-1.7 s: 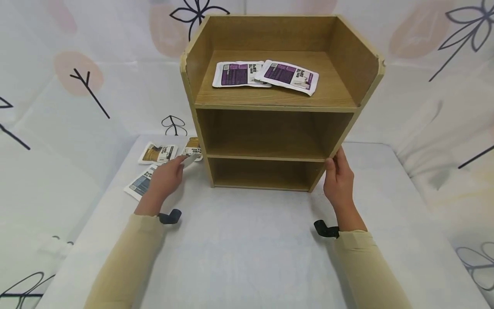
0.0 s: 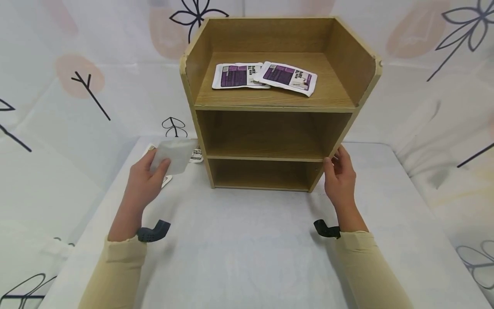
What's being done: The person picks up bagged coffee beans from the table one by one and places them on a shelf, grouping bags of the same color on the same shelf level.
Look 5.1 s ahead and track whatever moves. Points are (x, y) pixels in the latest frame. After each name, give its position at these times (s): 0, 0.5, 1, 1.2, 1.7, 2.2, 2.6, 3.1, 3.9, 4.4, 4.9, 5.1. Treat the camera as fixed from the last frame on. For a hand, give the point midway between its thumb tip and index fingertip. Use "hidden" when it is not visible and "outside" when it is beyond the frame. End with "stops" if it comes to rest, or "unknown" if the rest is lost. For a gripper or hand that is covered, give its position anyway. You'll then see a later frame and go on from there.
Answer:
blue and white coffee bag: (171, 157) (165, 154) (171, 158) (179, 160) (192, 163) (198, 165) (208, 161) (230, 151) (243, 145) (245, 134) (249, 129) (248, 130)
left hand: (174, 153) (164, 153) (170, 158) (178, 159) (193, 162) (198, 163) (208, 160) (231, 151) (245, 145) (245, 134) (255, 132) (256, 133)
right hand: (338, 149) (337, 148) (338, 148) (338, 148) (341, 144) (350, 129) (360, 114) (379, 92) (372, 70) stops

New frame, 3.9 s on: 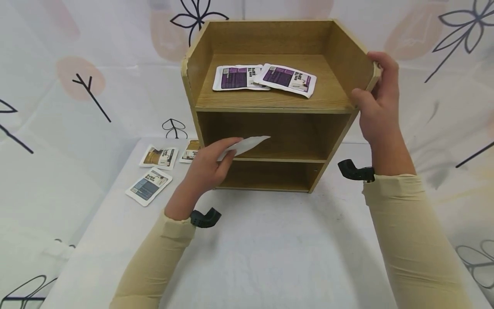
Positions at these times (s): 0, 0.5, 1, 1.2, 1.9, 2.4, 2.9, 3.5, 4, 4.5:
blue and white coffee bag: (243, 146) (245, 135) (249, 131) (248, 132) (243, 131) stops
left hand: (245, 146) (246, 135) (256, 133) (256, 134) (256, 138) (256, 138) (254, 148) (232, 162) (207, 161) (192, 162)

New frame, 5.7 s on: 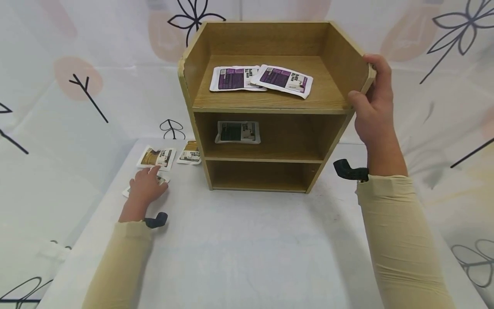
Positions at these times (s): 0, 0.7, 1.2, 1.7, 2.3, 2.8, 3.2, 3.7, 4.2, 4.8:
blue and white coffee bag: (147, 186) (146, 183) (154, 176) (156, 178) (160, 173) (173, 174) (181, 180) (189, 179) (204, 169) (228, 160)
left hand: (167, 176) (164, 184) (164, 177) (162, 181) (166, 173) (174, 171) (179, 173) (186, 172) (200, 164) (224, 156)

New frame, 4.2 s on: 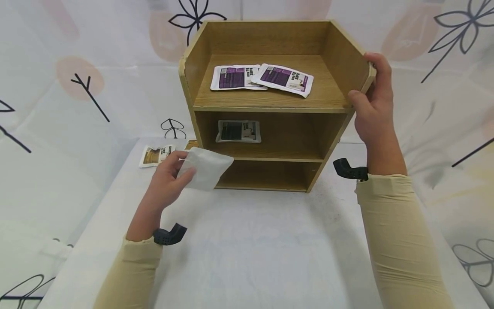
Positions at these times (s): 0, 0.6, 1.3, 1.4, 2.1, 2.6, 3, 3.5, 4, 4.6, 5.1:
blue and white coffee bag: (205, 168) (229, 159) (264, 156) (268, 156) (283, 152) (287, 151) (288, 142) (288, 137) stops
left hand: (201, 163) (225, 155) (263, 155) (266, 156) (283, 156) (291, 154) (293, 151) (297, 148) (296, 147) (286, 155) (271, 163)

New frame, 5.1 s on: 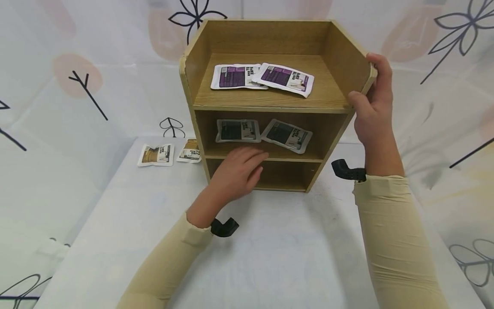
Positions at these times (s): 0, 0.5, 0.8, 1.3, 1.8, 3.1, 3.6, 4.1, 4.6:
left hand: (272, 162) (248, 167) (231, 169) (206, 163) (195, 158) (207, 150) (209, 150) (208, 151) (199, 153)

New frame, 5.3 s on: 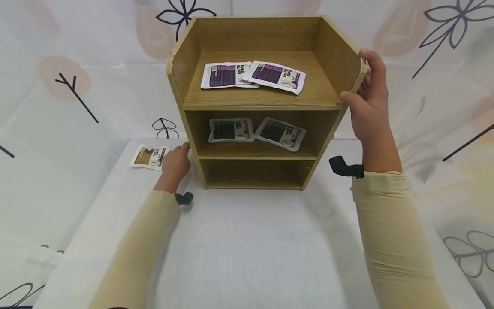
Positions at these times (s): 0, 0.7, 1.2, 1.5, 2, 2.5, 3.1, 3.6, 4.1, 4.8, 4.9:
yellow and white coffee bag: (183, 150) (173, 152) (165, 152) (166, 156) (171, 168) (187, 179) (213, 184) (231, 187) (243, 180) (238, 172) (237, 170)
left hand: (192, 150) (179, 153) (170, 153) (171, 157) (177, 168) (194, 180) (218, 185) (234, 188) (247, 183) (247, 179) (246, 178)

